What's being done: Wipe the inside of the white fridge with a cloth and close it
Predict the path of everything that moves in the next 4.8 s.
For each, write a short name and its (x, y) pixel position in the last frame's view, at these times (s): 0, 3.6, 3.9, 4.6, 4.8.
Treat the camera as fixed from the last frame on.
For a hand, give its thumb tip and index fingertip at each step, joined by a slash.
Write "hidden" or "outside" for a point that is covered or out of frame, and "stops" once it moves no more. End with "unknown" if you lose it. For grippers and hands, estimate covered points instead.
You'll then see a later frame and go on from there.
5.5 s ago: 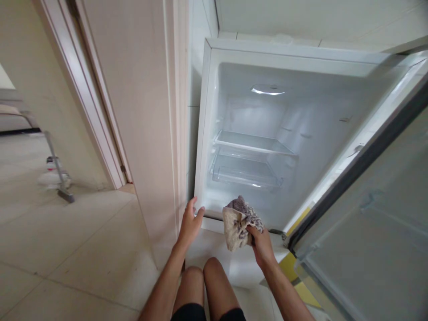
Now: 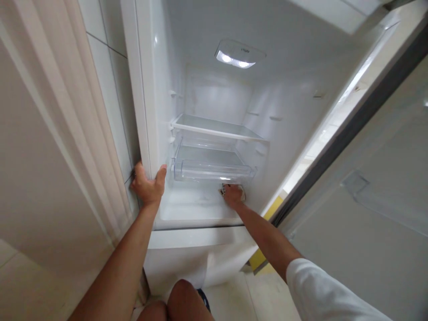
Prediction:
beige and brown patterned cloth: (233, 191) hidden hidden (184, 197) (187, 215)

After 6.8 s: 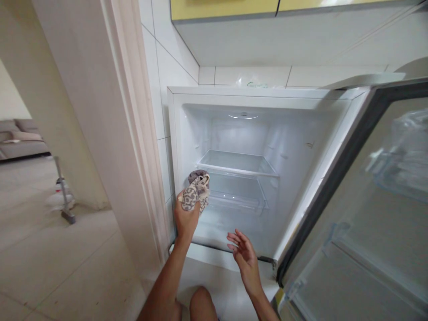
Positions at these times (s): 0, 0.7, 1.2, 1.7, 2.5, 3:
beige and brown patterned cloth: (195, 191) (215, 184) (220, 172) (240, 182) (226, 188) (203, 177)
left hand: (196, 201)/(187, 190) (215, 186)/(216, 180) (223, 173)/(221, 170) (240, 184)/(242, 183) (220, 192)/(225, 192) (214, 178)/(217, 178)
right hand: (235, 248)/(236, 232) (227, 240)/(225, 235) (234, 211)/(238, 199) (227, 205)/(233, 197) stops

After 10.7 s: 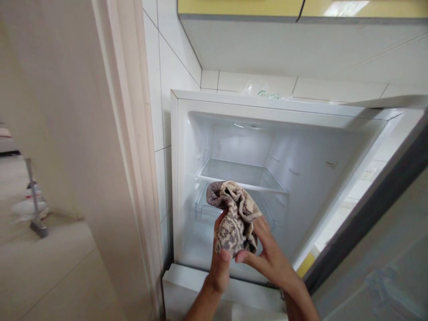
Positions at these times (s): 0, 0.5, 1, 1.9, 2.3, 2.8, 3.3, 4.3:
beige and brown patterned cloth: (233, 217) (254, 190) (242, 150) (213, 135) (241, 135) (267, 140) (236, 148) (212, 159)
left hand: (222, 249)/(228, 215) (257, 235)/(241, 211) (190, 179)/(168, 166) (188, 176)/(174, 174) stops
right hand: (233, 258)/(238, 214) (253, 199)/(261, 191) (244, 149)/(247, 146) (217, 138)/(214, 130) (247, 137)/(242, 129) (261, 141)/(273, 138) (234, 152)/(245, 145) (207, 164)/(208, 160)

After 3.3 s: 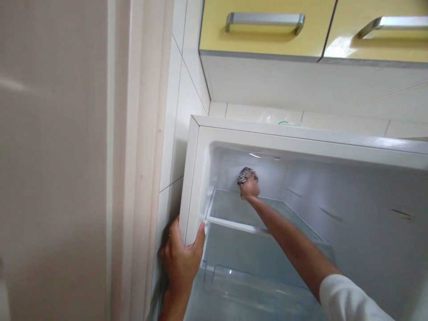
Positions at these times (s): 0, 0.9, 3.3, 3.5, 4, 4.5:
beige and brown patterned cloth: (247, 178) (221, 192) (292, 242) (276, 254) (315, 282) hidden
right hand: (245, 183)/(257, 176) (216, 199)/(217, 193) (296, 251)/(290, 241) (294, 277)/(275, 243) (329, 302)/(312, 250) unknown

